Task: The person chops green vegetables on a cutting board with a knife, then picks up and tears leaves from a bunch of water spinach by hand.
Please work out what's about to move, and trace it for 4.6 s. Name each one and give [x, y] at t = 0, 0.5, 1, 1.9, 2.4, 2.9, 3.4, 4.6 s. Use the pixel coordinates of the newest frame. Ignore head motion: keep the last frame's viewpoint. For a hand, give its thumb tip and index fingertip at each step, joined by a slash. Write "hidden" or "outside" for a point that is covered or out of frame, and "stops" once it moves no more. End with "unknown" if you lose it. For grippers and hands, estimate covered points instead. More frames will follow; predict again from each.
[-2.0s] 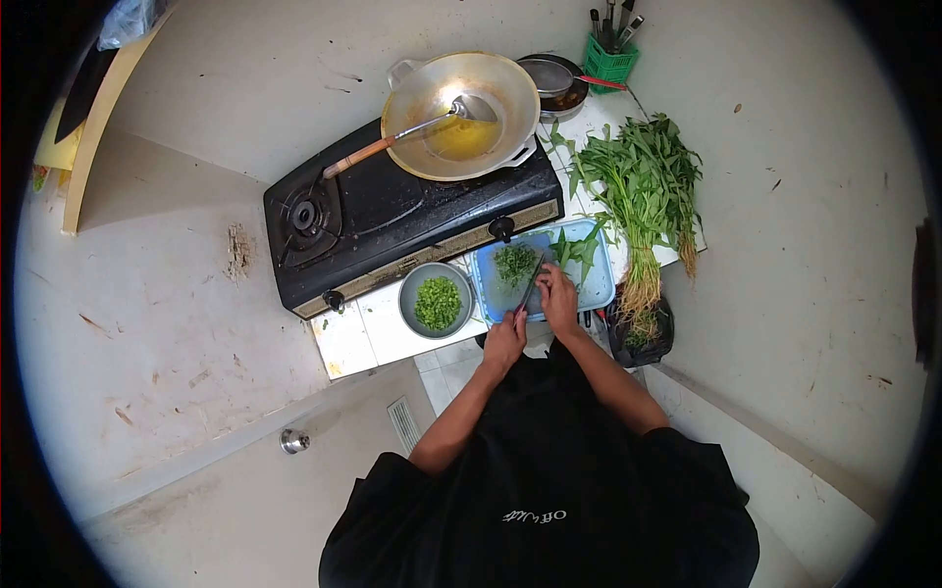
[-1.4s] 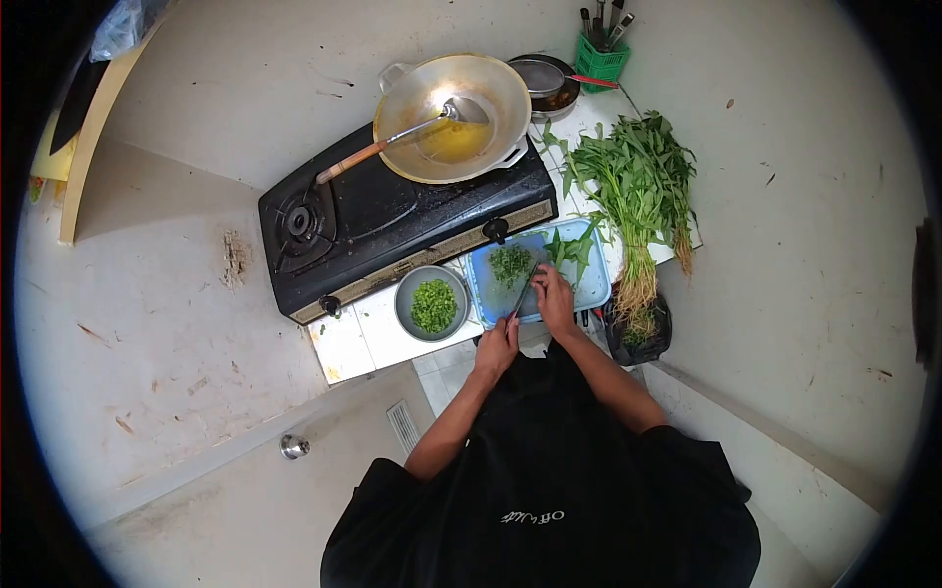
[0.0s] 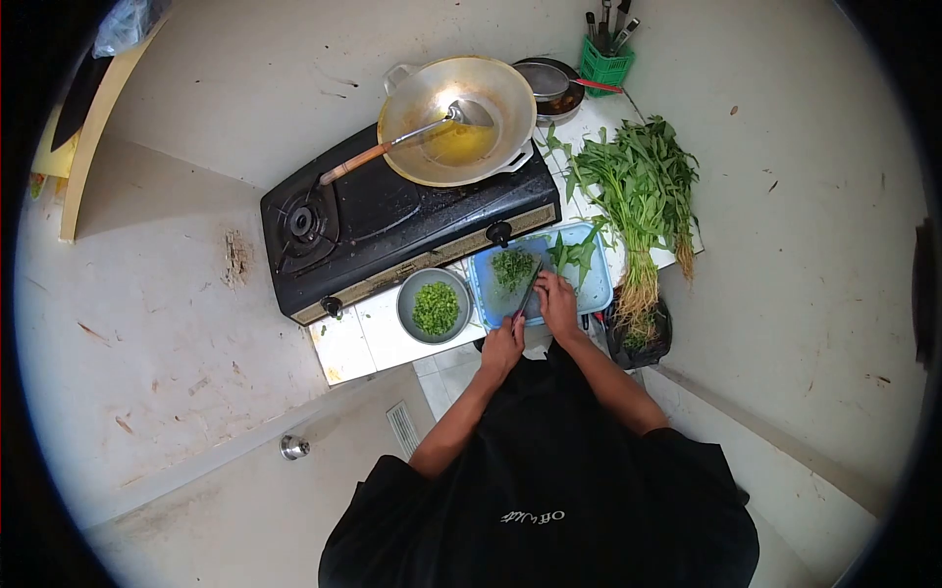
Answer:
right hand: [539, 284]/[542, 272] [540, 288]/[541, 272] [538, 290]/[541, 271] [539, 292]/[543, 272] [541, 297]/[545, 272] [542, 298]/[546, 272] [548, 281]/[548, 271] [585, 264]/[591, 251]

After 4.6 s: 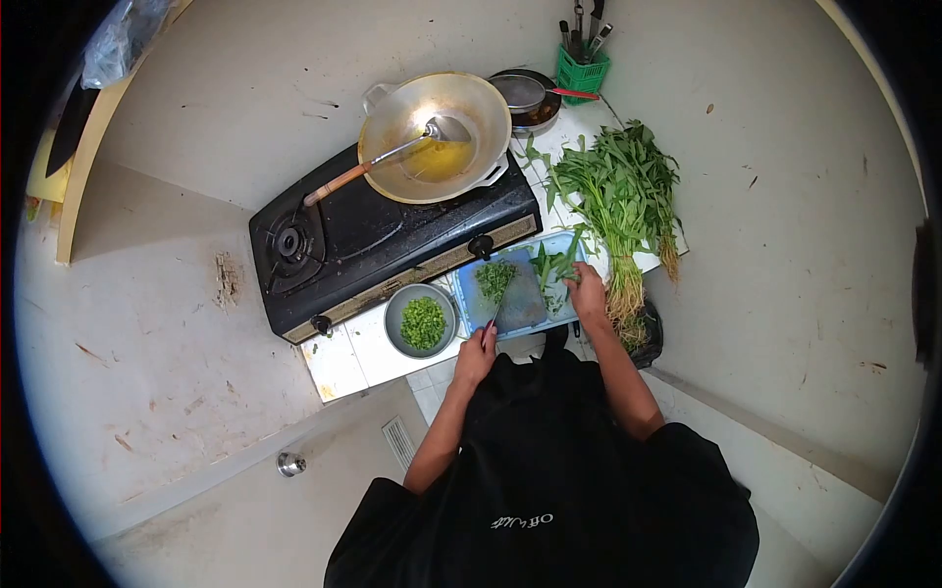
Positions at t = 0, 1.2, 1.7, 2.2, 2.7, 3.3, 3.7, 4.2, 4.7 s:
leafy water spinach sprig: [564, 266] [560, 266] [556, 277] [531, 293] [519, 302] [526, 304] [523, 295] stops
left hand: [494, 326]/[488, 335] [497, 332]/[490, 339] [496, 333]/[488, 340] [496, 332]/[490, 339] [494, 335]/[490, 342] [497, 340]/[492, 341] stops
right hand: [568, 272]/[574, 259] [562, 265]/[576, 260] [578, 267]/[578, 263] [531, 288]/[531, 280] [527, 303]/[529, 294] [536, 304]/[533, 293] [528, 298]/[532, 292] [525, 307]/[523, 299] [529, 301]/[530, 294]

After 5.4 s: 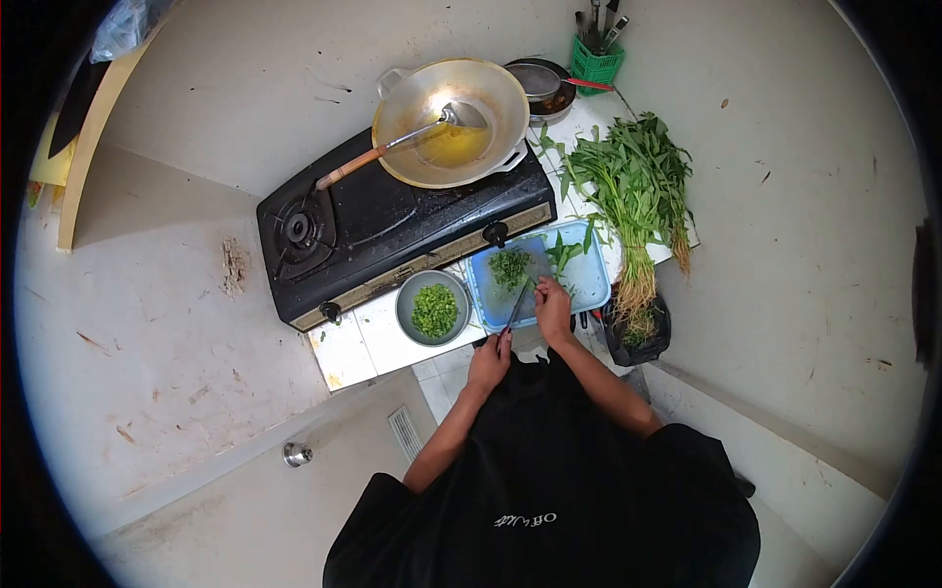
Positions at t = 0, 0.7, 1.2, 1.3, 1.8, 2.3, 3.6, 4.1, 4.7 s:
right hand: [539, 288]/[540, 273] [534, 298]/[538, 274] [536, 293]/[535, 284] [536, 293]/[534, 284] [541, 285]/[533, 280] [544, 276]/[535, 275] [540, 276]/[540, 266] [542, 295]/[536, 288] [549, 300]/[531, 290]

